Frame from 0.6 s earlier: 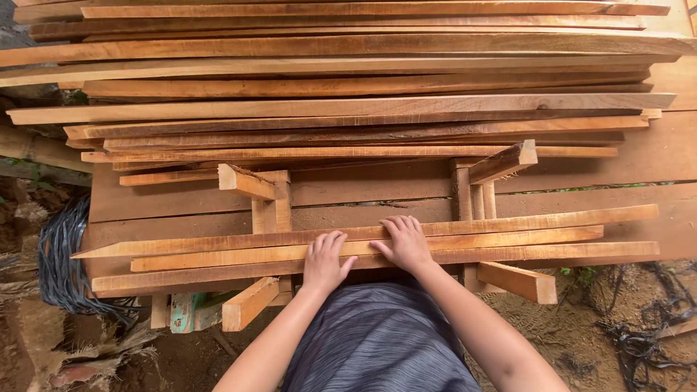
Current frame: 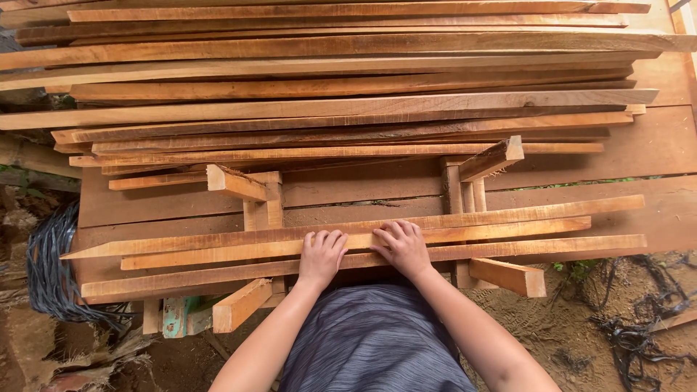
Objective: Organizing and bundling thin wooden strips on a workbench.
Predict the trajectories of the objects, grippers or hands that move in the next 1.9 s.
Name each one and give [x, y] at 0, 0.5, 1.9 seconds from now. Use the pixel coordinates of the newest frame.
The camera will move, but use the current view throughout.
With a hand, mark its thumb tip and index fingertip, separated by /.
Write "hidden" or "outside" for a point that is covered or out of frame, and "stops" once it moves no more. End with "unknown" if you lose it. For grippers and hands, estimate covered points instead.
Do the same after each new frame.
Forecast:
short pale wooden strip: [357, 242] [359, 245] [363, 226]
long wooden strip with pointed end: [356, 228] [356, 228] [364, 245]
left hand: [346, 251]/[344, 236] [343, 255]/[343, 238] [351, 269]/[350, 247]

